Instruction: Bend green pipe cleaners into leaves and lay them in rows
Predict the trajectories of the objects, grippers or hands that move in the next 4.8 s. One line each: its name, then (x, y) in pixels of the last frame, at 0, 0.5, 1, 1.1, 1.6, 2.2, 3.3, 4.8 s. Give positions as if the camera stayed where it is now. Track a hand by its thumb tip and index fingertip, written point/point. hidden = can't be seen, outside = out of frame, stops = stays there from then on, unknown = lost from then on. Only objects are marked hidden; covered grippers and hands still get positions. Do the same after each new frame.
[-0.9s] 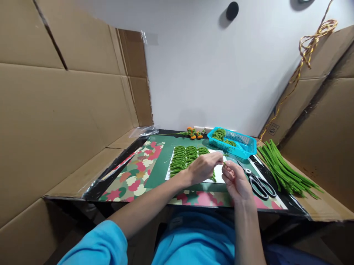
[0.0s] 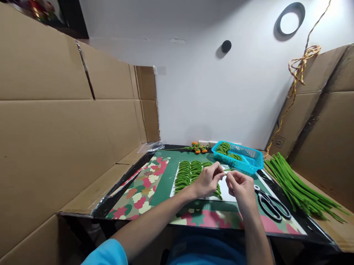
left hand: (226, 175)/(223, 177) (232, 175)/(228, 176) (231, 175)/(227, 177) (231, 174)/(226, 176) (233, 174)/(227, 174) (233, 173)/(227, 171) (234, 172)/(228, 176) (236, 178)/(227, 176)

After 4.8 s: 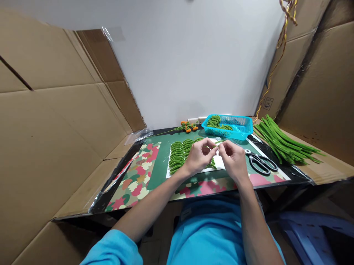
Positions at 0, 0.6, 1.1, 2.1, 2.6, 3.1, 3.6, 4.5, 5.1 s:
short green pipe cleaner piece: (217, 146) (219, 144) (218, 145) (222, 151) (220, 150) (218, 152) (221, 154) (221, 163) (221, 170)
left hand: (223, 150)/(216, 150) (222, 146)/(216, 149) (222, 147)/(216, 152) (216, 146)/(215, 149) (221, 153)/(221, 152) (217, 154)/(219, 153) (219, 154)/(219, 155) (225, 166)/(223, 162) (221, 158)/(219, 161)
right hand: (219, 145)/(220, 154) (221, 145)/(217, 150) (220, 145)/(219, 152) (224, 150)/(223, 157) (221, 149)/(220, 154) (221, 153)/(219, 153) (229, 150)/(226, 151) (291, 149)/(289, 147) (293, 154)/(290, 149)

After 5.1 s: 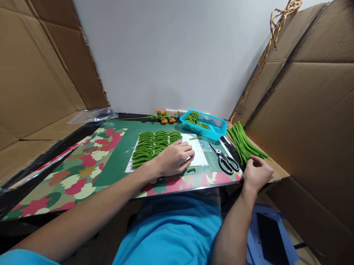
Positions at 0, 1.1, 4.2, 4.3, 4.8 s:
long green pipe cleaner: hidden hidden (267, 141) (269, 141) (250, 137)
left hand: (193, 158)/(190, 161) (193, 159)/(189, 162) (221, 215)/(227, 218) (217, 197)/(225, 201) (188, 146)/(186, 127)
right hand: (252, 160)/(250, 156) (247, 158)/(247, 156) (285, 157)/(282, 158) (288, 158)/(285, 159) (301, 146)/(289, 150)

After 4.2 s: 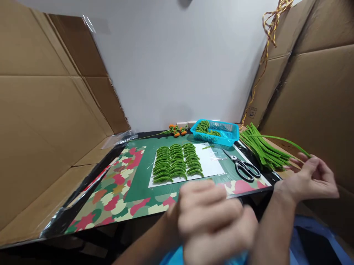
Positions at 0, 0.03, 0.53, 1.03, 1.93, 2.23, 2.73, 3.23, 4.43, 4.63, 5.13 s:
long green pipe cleaner: (288, 141) (290, 140) (265, 140) (235, 117) (232, 120) (241, 117) (247, 124) (246, 113) (261, 138) (255, 145) (247, 151)
left hand: (242, 225)/(249, 229) (236, 206)/(245, 210) (202, 156)/(198, 139) (195, 147)/(199, 140) (211, 144)/(213, 142) (217, 143)/(213, 145) (224, 146)/(221, 145) (230, 143)/(228, 147) (251, 166)/(243, 174) (244, 166)/(236, 173) (239, 166)/(237, 175)
right hand: (314, 157)/(311, 158) (318, 157)/(314, 159) (327, 144)/(315, 149) unknown

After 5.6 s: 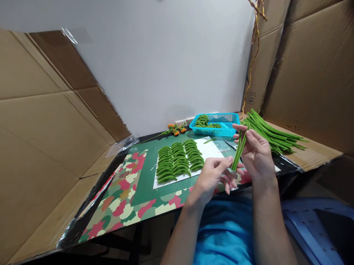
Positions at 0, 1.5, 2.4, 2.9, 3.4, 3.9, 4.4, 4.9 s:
long green pipe cleaner: (242, 144) (231, 150) (229, 149) (234, 151) (236, 154) stops
left hand: (236, 156)/(244, 167) (227, 166)/(234, 177) (238, 174)/(235, 181) (238, 175)/(237, 183) (240, 177)/(239, 186) (238, 175)/(237, 182) (238, 177)/(237, 184) (239, 178)/(237, 186)
right hand: (246, 131)/(242, 128) (234, 137)/(230, 132) (232, 134)/(226, 135) (237, 135)/(238, 132) (235, 133)/(240, 132) (235, 131)/(239, 133) (237, 128)/(236, 131) (242, 127)/(236, 134)

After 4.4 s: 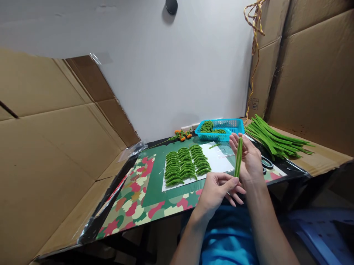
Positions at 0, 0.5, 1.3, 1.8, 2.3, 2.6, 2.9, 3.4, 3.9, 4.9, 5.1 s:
right hand: (241, 133)/(240, 136) (245, 131)/(239, 138) (244, 131)/(243, 138) (251, 132)/(238, 139) (251, 127)/(244, 142) (250, 130)/(243, 141) (251, 133)/(243, 140) (241, 133)/(235, 144) (240, 134)/(235, 145) (241, 132)/(237, 143) (242, 132)/(237, 143)

